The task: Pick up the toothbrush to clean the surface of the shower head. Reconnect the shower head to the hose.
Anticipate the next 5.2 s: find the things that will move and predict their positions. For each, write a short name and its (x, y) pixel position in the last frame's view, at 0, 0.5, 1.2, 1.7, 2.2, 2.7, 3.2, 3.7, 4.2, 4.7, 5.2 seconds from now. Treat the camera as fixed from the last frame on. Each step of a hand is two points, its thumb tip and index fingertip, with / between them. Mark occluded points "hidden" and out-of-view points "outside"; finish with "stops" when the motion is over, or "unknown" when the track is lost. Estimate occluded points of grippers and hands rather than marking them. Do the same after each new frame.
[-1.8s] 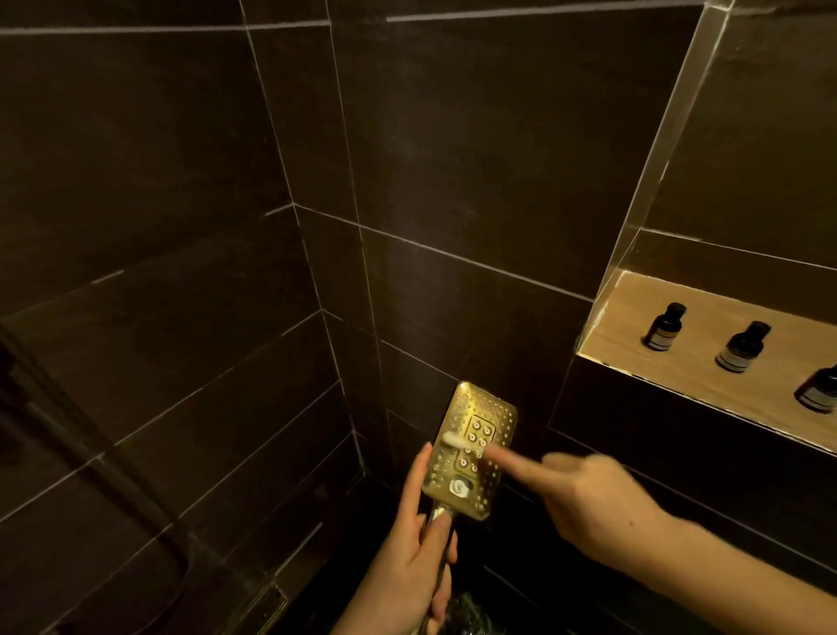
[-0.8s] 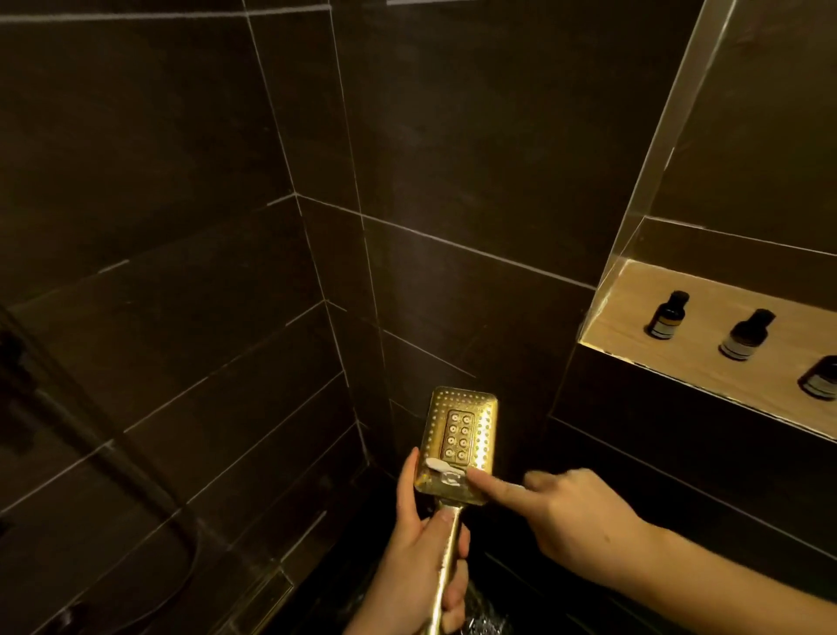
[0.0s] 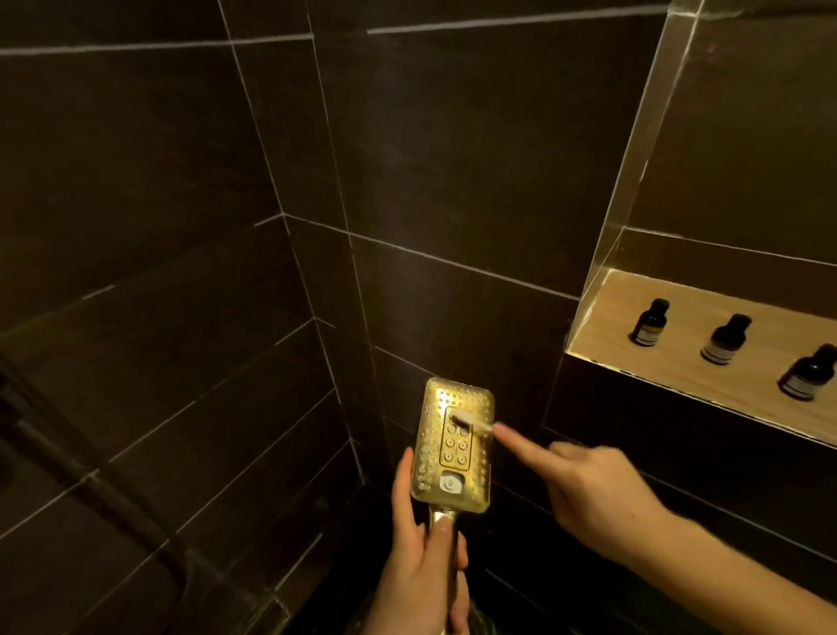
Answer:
gold handheld shower head: (451, 481) (461, 451) (444, 448) (411, 456) (428, 471) (321, 502) outside outside outside hidden outside
white toothbrush: (489, 428) (472, 391) (465, 394) (677, 360) (639, 360) hidden hidden hidden hidden hidden hidden
dark shower hose: (173, 543) (173, 543) (173, 543) (173, 543) (173, 543) (173, 543) (173, 543) outside outside outside outside
left hand: (443, 503)/(403, 445) (476, 471)/(439, 422) (445, 475)/(402, 431) (417, 478)/(373, 433) (432, 492)/(390, 444) (328, 537)/(269, 492) outside unknown
right hand: (540, 483)/(499, 408) (476, 448)/(482, 388) (496, 452)/(476, 382) (714, 399)/(684, 354) (668, 383)/(640, 351) (616, 396)/(606, 346) (63, 320)/(19, 288) outside outside outside outside

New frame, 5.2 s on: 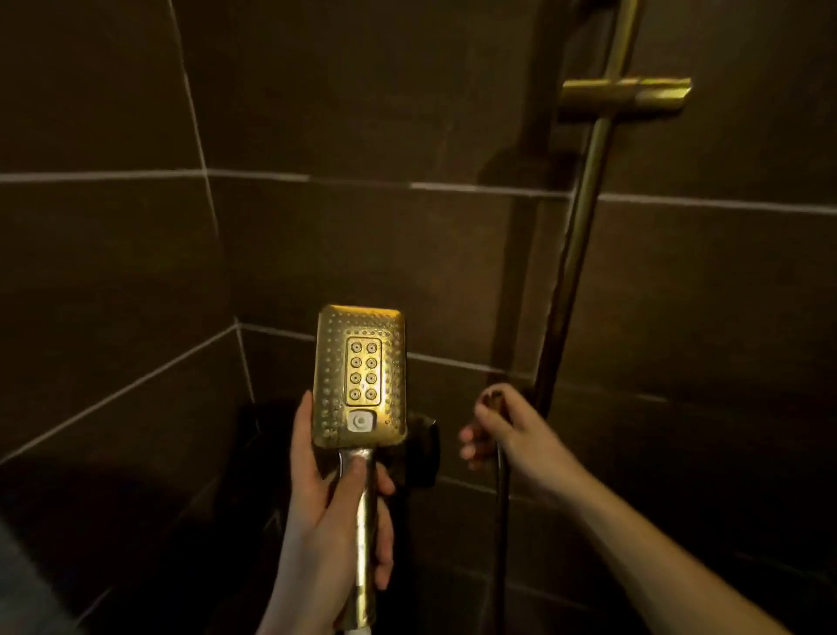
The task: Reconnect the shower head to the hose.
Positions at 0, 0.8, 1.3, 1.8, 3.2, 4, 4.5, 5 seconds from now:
gold handheld shower head: (361, 420) (242, 540) (222, 545) (232, 545) (239, 555) (247, 563) (250, 564) (254, 563)
dark shower hose: (501, 550) (415, 581) (404, 593) (392, 606) (389, 599) (405, 604) (396, 615) (399, 614)
left hand: (366, 454)/(315, 383) (251, 567)/(208, 523) (236, 569)/(194, 530) (240, 568)/(200, 532) (248, 578)/(209, 542) (255, 584)/(218, 547) (257, 587)/(221, 547) (264, 584)/(230, 546)
right hand: (477, 411)/(472, 416) (376, 495)/(384, 499) unknown

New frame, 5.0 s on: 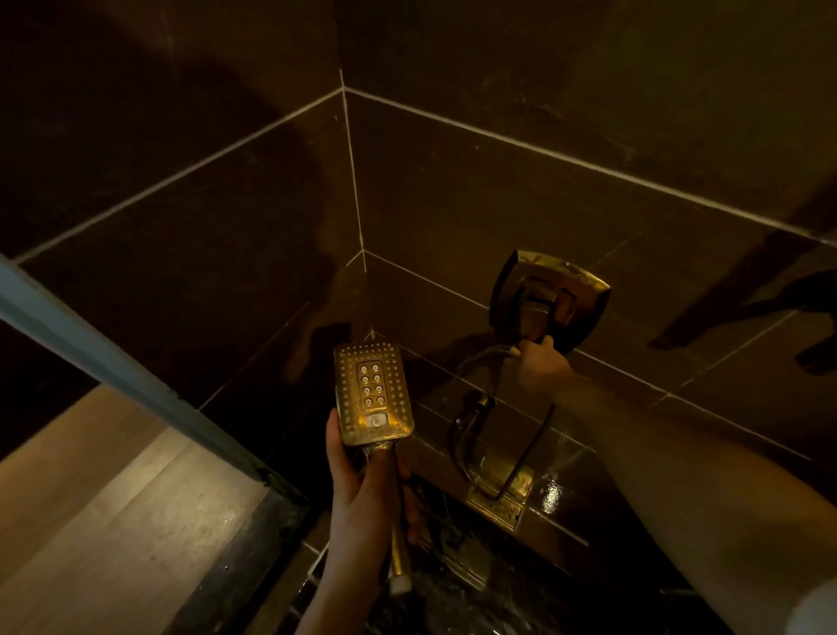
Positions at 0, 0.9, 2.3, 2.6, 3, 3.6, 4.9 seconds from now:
gold handheld shower head: (377, 419) (426, 431) (469, 389) (480, 395) (472, 396) (488, 403) (439, 386)
dark shower hose: (511, 475) (507, 501) (569, 508) (563, 502) (548, 495) (564, 499) (532, 444)
left hand: (388, 443)/(349, 394) (430, 445)/(398, 402) (471, 408)/(438, 369) (479, 416)/(455, 372) (472, 417)/(448, 374) (486, 423)/(462, 373) (440, 407)/(403, 358)
right hand: (516, 369)/(516, 366) (496, 407)/(502, 415) (518, 419)/(515, 432) (512, 411)/(513, 424) (500, 423)/(500, 435) (505, 386)/(502, 401) (520, 355)/(521, 359)

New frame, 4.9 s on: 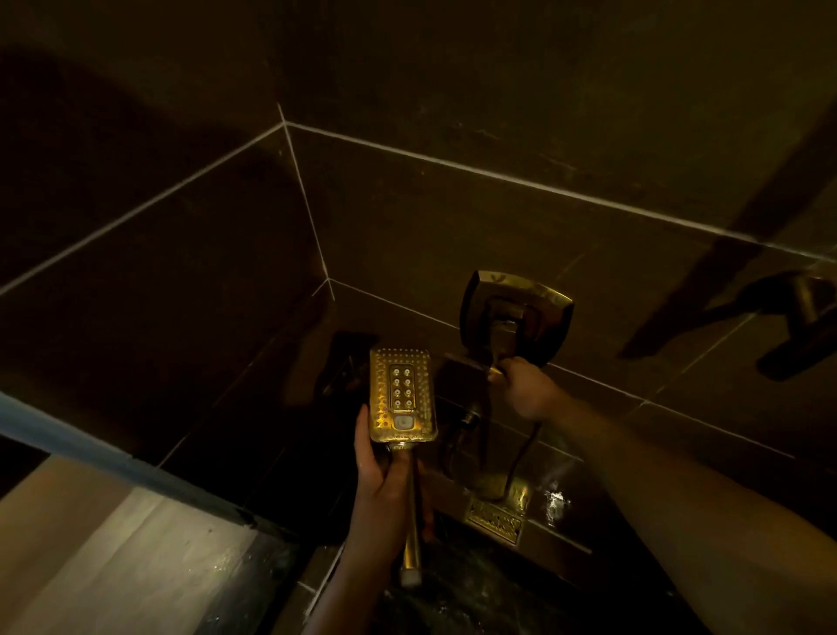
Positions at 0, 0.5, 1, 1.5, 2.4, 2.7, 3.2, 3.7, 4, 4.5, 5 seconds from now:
gold handheld shower head: (404, 422) (384, 400) (458, 366) (554, 371) (531, 445) (496, 486) (509, 496) (515, 413) (493, 455) (663, 428) (529, 409)
dark shower hose: (513, 467) (513, 499) outside outside outside outside outside outside outside outside outside
left hand: (406, 444)/(365, 396) (388, 422)/(340, 389) (484, 384)/(487, 376) (648, 394)/(611, 387) (630, 434)/(620, 491) (623, 457)/(607, 526) (644, 478)/(631, 543) (618, 427)/(613, 428) (589, 445)/(611, 463) (710, 513)/(711, 552) (594, 464)/(593, 444)
right hand: (493, 376)/(495, 379) (508, 404)/(512, 404) (563, 519)/(567, 514) (693, 601)/(697, 607) outside/(711, 613) outside/(698, 633) outside outside outside outside outside

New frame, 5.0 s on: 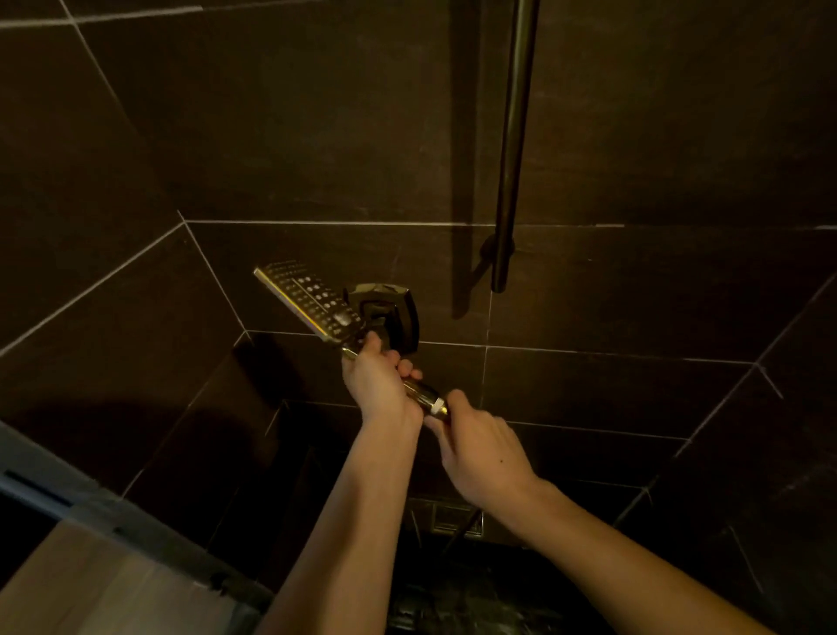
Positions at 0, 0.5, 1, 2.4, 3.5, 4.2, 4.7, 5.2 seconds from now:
gold handheld shower head: (339, 321) (339, 312) (362, 309) (361, 306) (370, 297) (394, 305) (428, 294) (403, 276)
dark shower hose: (462, 530) (493, 519) (484, 501) (483, 530) (479, 527) (512, 518) (508, 525) (504, 531)
left hand: (376, 338)/(381, 334) (394, 299)/(405, 326) (397, 301)/(407, 338) (406, 310)/(413, 321) (391, 302)/(415, 326) (409, 287)/(442, 327) (489, 318)/(460, 326) (463, 286)/(460, 308)
right hand: (424, 417)/(436, 414) (420, 411)/(424, 422) (420, 407)/(430, 424) (413, 421)/(426, 433) (414, 416)/(424, 431) (437, 406)/(447, 428) (469, 403)/(476, 412) (463, 392)/(467, 408)

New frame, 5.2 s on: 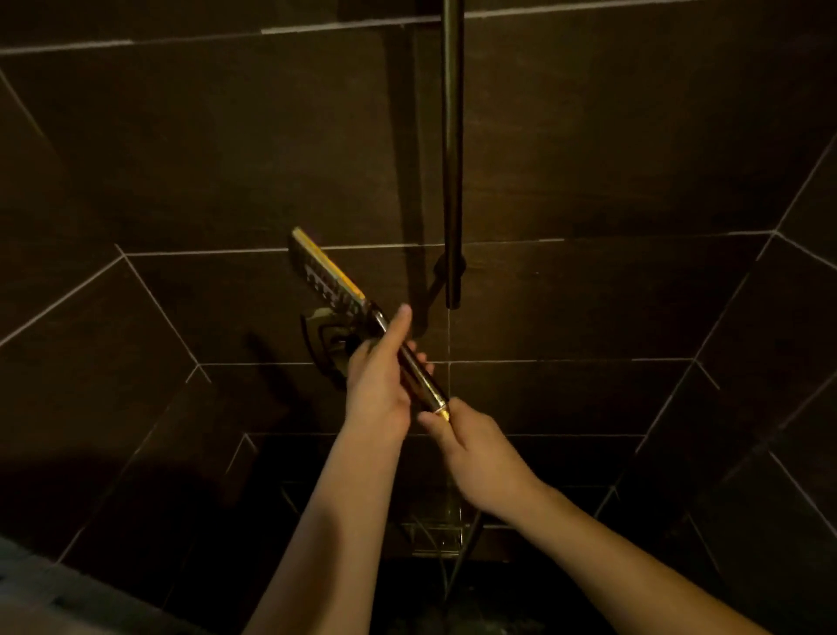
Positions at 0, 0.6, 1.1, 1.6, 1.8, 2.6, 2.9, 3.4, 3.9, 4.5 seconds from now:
gold handheld shower head: (353, 301) (365, 327) (328, 344) (214, 407) (199, 425) (143, 443) (144, 440) (148, 437) (147, 441) (146, 429)
dark shower hose: (467, 550) (452, 551) (433, 569) (290, 575) (282, 559) (266, 515) (261, 527) (257, 505) (260, 499) (270, 479)
left hand: (412, 307)/(413, 328) (399, 331)/(391, 344) (368, 360)/(364, 372) (245, 417)/(175, 407) (226, 436)/(160, 409) (171, 452)/(106, 440) (173, 447)/(108, 436) (177, 448)/(113, 436) (178, 450)/(113, 438) (178, 431)/(107, 424)
right hand: (419, 412)/(425, 428) (407, 434)/(414, 447) (369, 464)/(377, 479) (300, 461)/(311, 457) (339, 383)/(346, 379) (329, 359)/(340, 366) (329, 356)/(336, 369) stops

